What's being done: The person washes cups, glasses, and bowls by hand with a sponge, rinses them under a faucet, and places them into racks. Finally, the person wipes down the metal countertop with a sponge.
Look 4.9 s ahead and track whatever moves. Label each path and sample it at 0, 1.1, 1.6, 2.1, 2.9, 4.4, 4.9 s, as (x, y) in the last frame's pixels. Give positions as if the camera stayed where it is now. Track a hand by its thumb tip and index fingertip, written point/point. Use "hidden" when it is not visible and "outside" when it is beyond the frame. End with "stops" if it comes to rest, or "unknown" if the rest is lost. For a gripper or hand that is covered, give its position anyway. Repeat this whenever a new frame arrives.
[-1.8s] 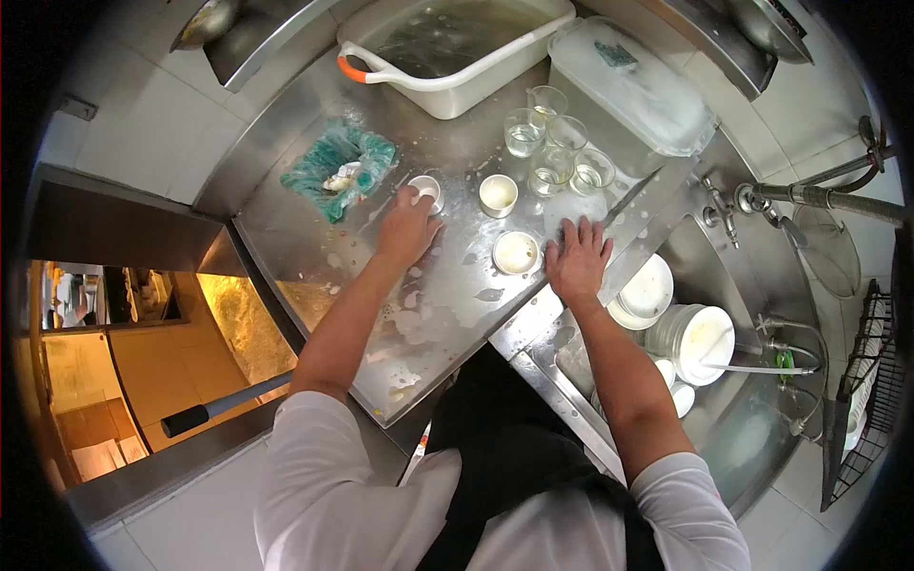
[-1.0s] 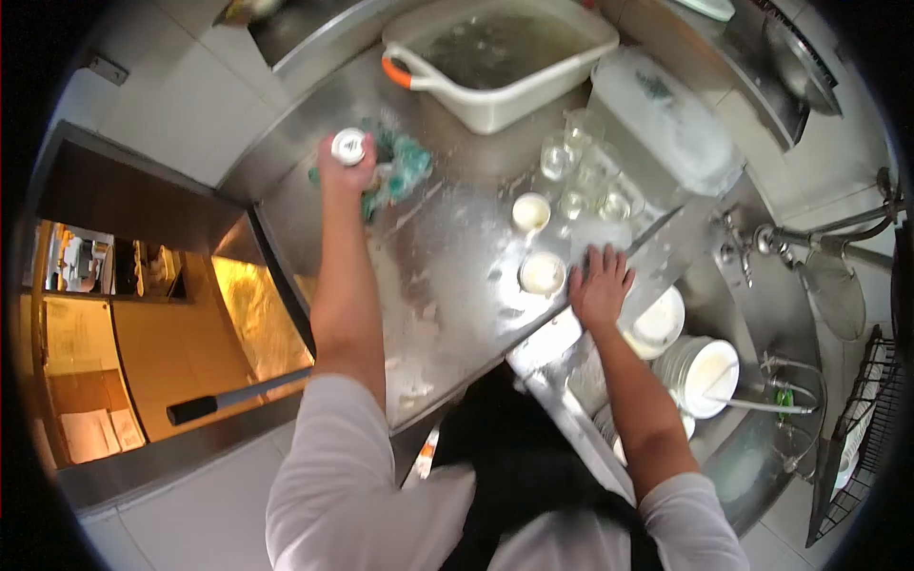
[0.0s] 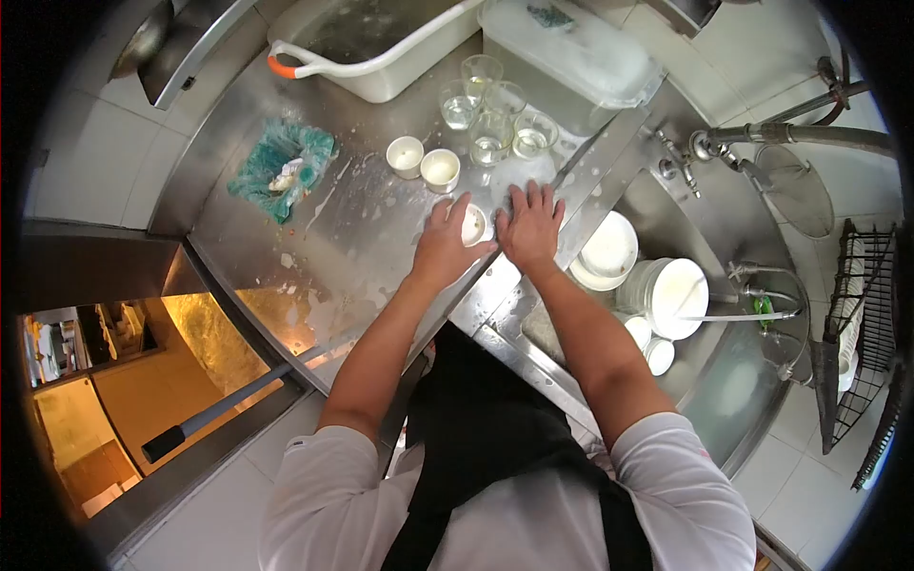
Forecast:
stack of small white sauce dishes: (473, 224) (469, 225) (651, 294) (724, 304) (720, 309) (708, 308) (709, 310)
left hand: (482, 239)/(463, 198) (494, 242)/(471, 207) (669, 306)/(658, 275) (731, 325)/(726, 288) (743, 302)/(731, 307) (722, 301)/(711, 292) (729, 298)/(712, 294)
right hand: (504, 215)/(518, 188) (676, 304)/(674, 291) (734, 301)/(731, 295) (727, 305)/(723, 293) (718, 312)/(724, 291) (714, 303)/(710, 296) (713, 305)/(708, 300)

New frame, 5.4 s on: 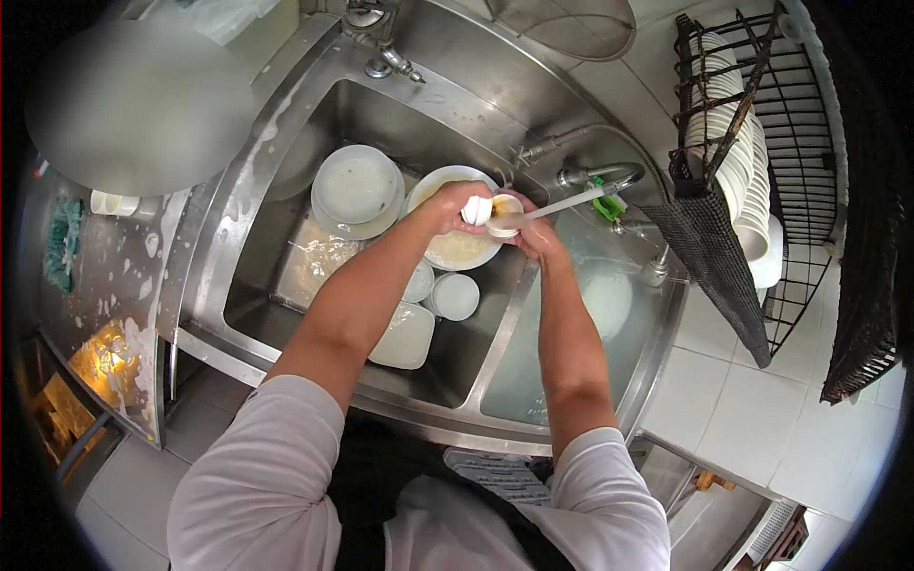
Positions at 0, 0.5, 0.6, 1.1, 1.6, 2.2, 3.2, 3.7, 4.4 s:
stack of small white sauce dishes: (490, 213) (483, 226) (487, 222) (477, 224) (472, 219) (479, 223) (322, 228) (179, 23) hidden
left hand: (491, 196)/(495, 198) (504, 209)/(500, 208) (500, 208)/(500, 208) (487, 213)/(484, 212) (468, 199)/(473, 203) (481, 200)/(479, 199) (311, 211)/(307, 214) (117, 250)/(102, 239) (115, 257)/(100, 247)
right hand: (497, 215)/(496, 195) (487, 226)/(481, 204) (494, 230)/(490, 203) (493, 211)/(490, 193) (490, 220)/(488, 202) (492, 222)/(491, 203) (309, 246)/(327, 205) (174, 30)/outside outside

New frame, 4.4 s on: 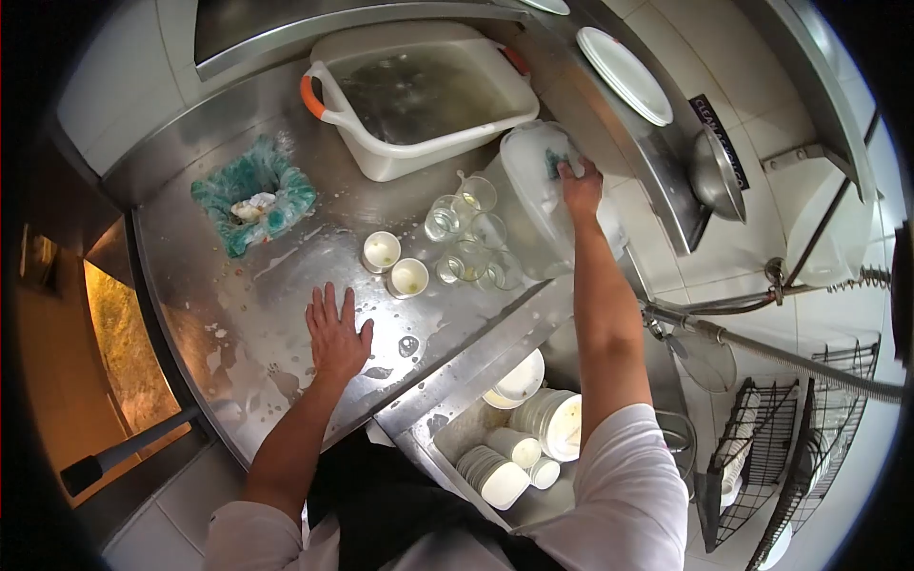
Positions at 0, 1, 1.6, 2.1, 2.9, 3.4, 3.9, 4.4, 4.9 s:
small white cup: (380, 251) (380, 251) (387, 256) (448, 401) (485, 409) (493, 409) (481, 415) (445, 382) (351, 348)
green and blue sponge: (563, 164) (574, 186) (455, 421) (470, 383) (495, 417) (505, 419) (509, 414) (538, 420) (624, 465)
left hand: (367, 322)/(347, 291) (368, 324)/(347, 293) (391, 278)/(382, 233) (458, 403)/(461, 370) (502, 387)/(497, 403) (508, 387)/(508, 395) (501, 388)/(497, 405) (460, 403)/(443, 369) (368, 363)/(327, 334)
right hand: (558, 166)/(582, 161) (585, 177)/(572, 180) (459, 414)/(454, 400) (496, 363)/(490, 345) (488, 438)/(490, 417) (486, 436)/(492, 419) (500, 415)/(491, 413) (560, 415)/(550, 407) (636, 463)/(634, 456)

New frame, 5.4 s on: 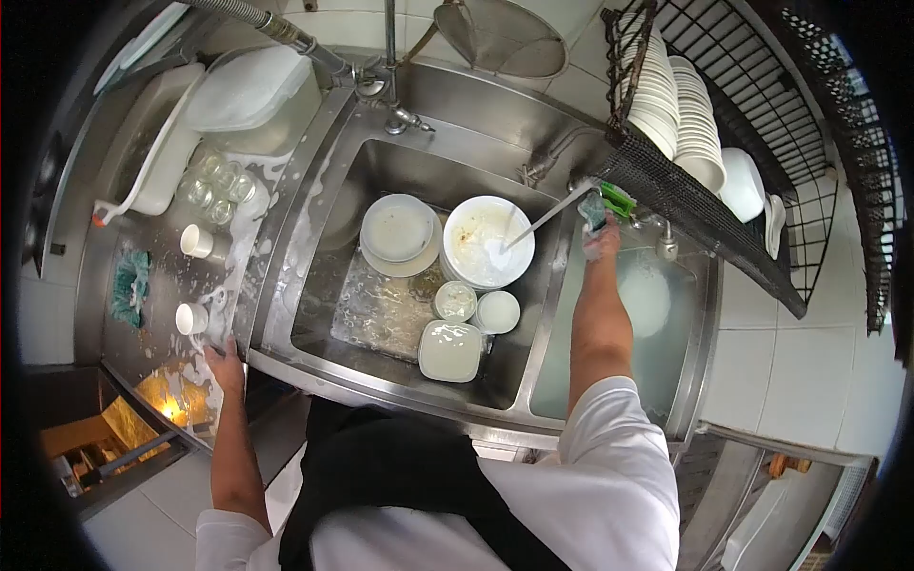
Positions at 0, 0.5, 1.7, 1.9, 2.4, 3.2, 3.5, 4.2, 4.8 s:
small white cup: (197, 241) (197, 241) (196, 243) (195, 252) (284, 314) (329, 347) (333, 354) (342, 359) (342, 357)
green and blue sponge: (593, 208) (605, 190) (469, 366) (488, 381) (523, 399) (512, 405) (512, 400) stops
left hand: (227, 337)/(203, 340) (233, 337)/(210, 337) (215, 239)/(193, 250) (215, 250)/(191, 259) (308, 318)/(273, 308) (349, 357)/(315, 331) (351, 367)/(323, 330) (360, 373)/(337, 336) (359, 370)/(335, 333)
right hand: (606, 210)/(602, 207) (623, 192)/(612, 188) (482, 361)/(485, 352) (493, 374)/(497, 364) (514, 406)/(531, 384) (511, 408)/(528, 389) (512, 401)/(532, 390) (515, 402)/(534, 398) (517, 400)/(537, 400)

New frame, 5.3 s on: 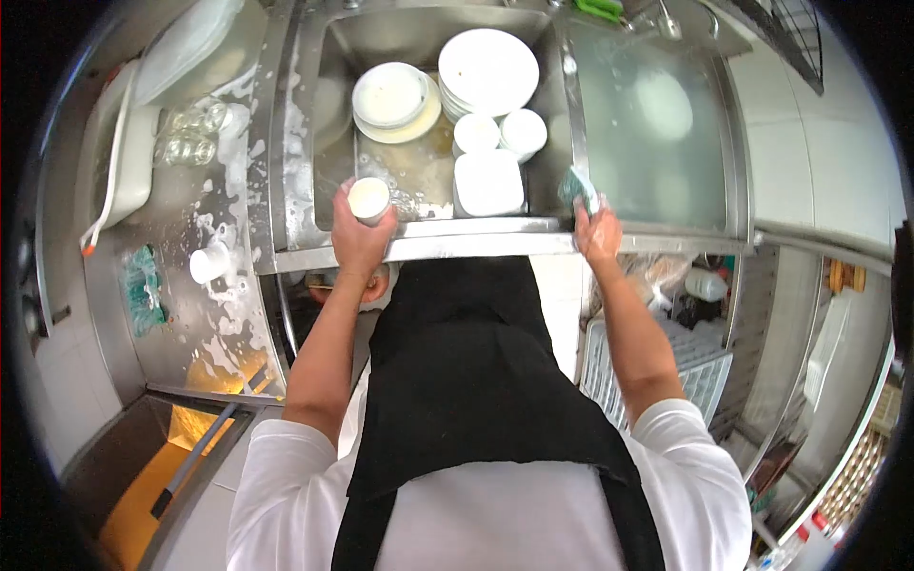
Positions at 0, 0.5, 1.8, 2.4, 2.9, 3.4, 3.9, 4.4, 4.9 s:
small white cup: (210, 263) (210, 263) (210, 263) (210, 263) (210, 263) (208, 260) (221, 241) (444, 174) (620, 167)
small white cup: (370, 200) (456, 163) (417, 126) (362, 187) (190, 247) (200, 307) (199, 287) (315, 185) (500, 158)
green and blue sponge: (578, 190) (456, 145) (453, 108) (428, 124) (170, 36) (170, 36) (170, 36) (170, 36) hidden
left hand: (390, 207)/(350, 181) (471, 170)/(448, 142) (397, 99)/(404, 102) (345, 161)/(365, 162) (200, 243)/(181, 238) (197, 296)/(190, 305) (202, 276)/(191, 280) (298, 170)/(324, 163) (493, 135)/(498, 138)
right hand: (578, 202)/(594, 211) (488, 143)/(475, 114) (402, 119)/(411, 112) (372, 130)/(367, 143) (176, 51)/(185, 53) (219, 279)/(202, 268) (206, 248)/(201, 232) (441, 135)/(412, 147) (619, 160)/(618, 147)

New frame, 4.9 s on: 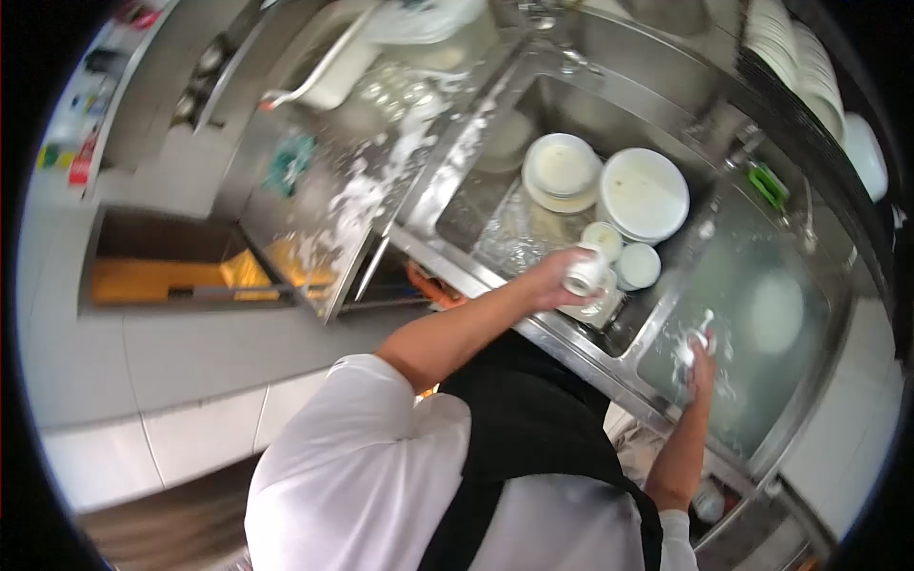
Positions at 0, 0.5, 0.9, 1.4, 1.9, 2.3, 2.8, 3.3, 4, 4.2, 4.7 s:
small white cup: (695, 347) (710, 352) (723, 348) (722, 366) (721, 381) (712, 390) (706, 386) (712, 378) (734, 383) (718, 381) (745, 380)
small white cup: (584, 273) (625, 298) (682, 320) (687, 337) (709, 355) (703, 353) (698, 361) (677, 341) (690, 338) (678, 333) (716, 349)
left hand: (588, 252)/(596, 257) (637, 287)/(639, 286) (699, 315)/(698, 319) (689, 345)/(675, 336) (719, 336)/(721, 344) (715, 343)/(703, 337) (714, 351)/(707, 351) (682, 323)/(681, 326) (695, 346)/(693, 322) (682, 348)/(684, 325) (729, 333)/(725, 337)
right hand: (696, 339)/(707, 328) (728, 339)/(707, 323) (738, 341)/(730, 320) (696, 375)/(701, 363) (744, 365)/(730, 357) (722, 384)/(710, 369) (708, 382)/(701, 368) (738, 349)/(715, 345) (739, 379)/(738, 363) (730, 367)/(724, 365) (767, 371)/(751, 359)

